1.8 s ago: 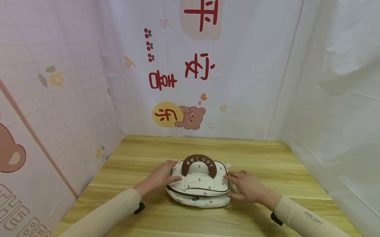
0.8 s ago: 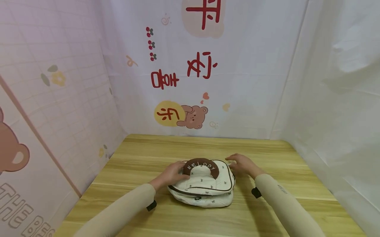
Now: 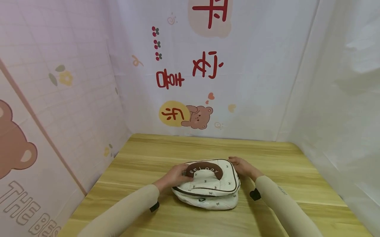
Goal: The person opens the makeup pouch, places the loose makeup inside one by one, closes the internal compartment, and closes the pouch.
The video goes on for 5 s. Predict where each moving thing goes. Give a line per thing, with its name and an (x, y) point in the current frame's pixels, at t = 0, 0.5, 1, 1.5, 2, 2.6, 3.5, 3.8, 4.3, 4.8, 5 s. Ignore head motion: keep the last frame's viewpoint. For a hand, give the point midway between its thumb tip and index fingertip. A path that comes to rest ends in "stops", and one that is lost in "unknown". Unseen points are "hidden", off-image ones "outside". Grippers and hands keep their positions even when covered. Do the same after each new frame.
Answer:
right hand: (226, 166) (222, 165) (225, 164) (227, 163) (229, 162) (235, 165) (243, 174) (244, 179) (244, 191) (243, 188) (242, 185)

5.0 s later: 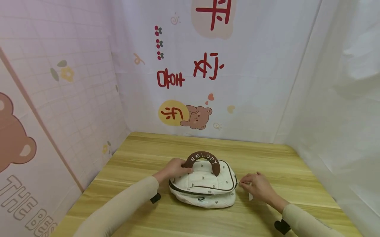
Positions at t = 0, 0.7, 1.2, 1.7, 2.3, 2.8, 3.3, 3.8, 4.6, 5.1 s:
white makeup pouch with brown handle: (203, 184) (205, 186) (205, 186) (205, 186) (205, 186) (204, 186) (204, 187) (203, 189) (200, 189) (198, 191)
left hand: (192, 171) (190, 186) (193, 160) (211, 159) (207, 164) (213, 165) (213, 172) (212, 173) (207, 166) (203, 170)
right hand: (240, 185) (231, 163) (231, 163) (231, 163) (231, 164) (231, 165) (232, 167) (234, 173) (229, 167) (222, 164)

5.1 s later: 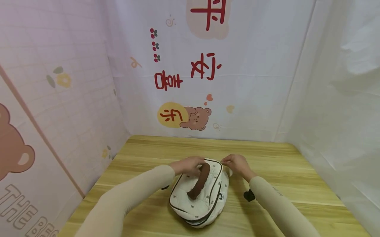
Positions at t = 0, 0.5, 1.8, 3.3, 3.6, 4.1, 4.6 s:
white makeup pouch with brown handle: (199, 193) (198, 195) (206, 189) (207, 190) (208, 186) stops
left hand: (204, 172) (204, 173) (203, 169) (202, 174) (196, 173) (186, 181) (195, 171)
right hand: (223, 164) (223, 168) (222, 164) (228, 191) (229, 179) (223, 167) (225, 167)

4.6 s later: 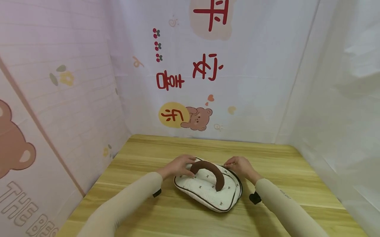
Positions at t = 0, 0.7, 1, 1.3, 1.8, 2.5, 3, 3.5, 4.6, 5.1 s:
left hand: (196, 171) (195, 180) stops
right hand: (225, 167) (232, 171) (238, 175) (243, 180) (246, 185) (233, 165) (236, 169) (241, 179) (241, 186) (232, 170)

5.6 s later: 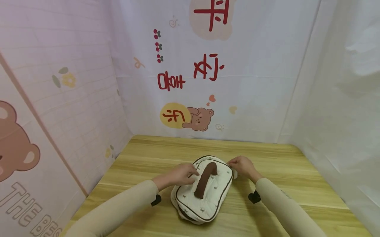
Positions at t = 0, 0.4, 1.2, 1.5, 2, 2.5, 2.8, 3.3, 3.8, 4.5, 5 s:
white makeup pouch with brown handle: (203, 189) (203, 190) (199, 192) (196, 192) (195, 190) (194, 190) (194, 189) (194, 189) (199, 185) (208, 183) (208, 183)
left hand: (199, 180) (212, 167) (210, 171) (209, 171) (207, 172) (201, 163) (196, 163) (193, 163) (187, 162) (186, 163) (190, 157)
right hand: (229, 166) (229, 166) (230, 172) (231, 179) (230, 181) (219, 179) (208, 193) (204, 203) (220, 186) (228, 171) (233, 191)

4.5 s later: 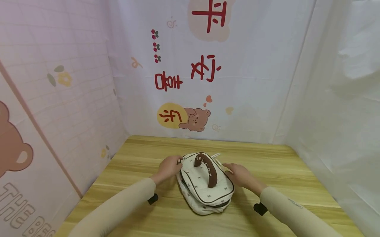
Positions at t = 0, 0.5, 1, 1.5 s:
right hand: (224, 171) (230, 191) (231, 174) (229, 176)

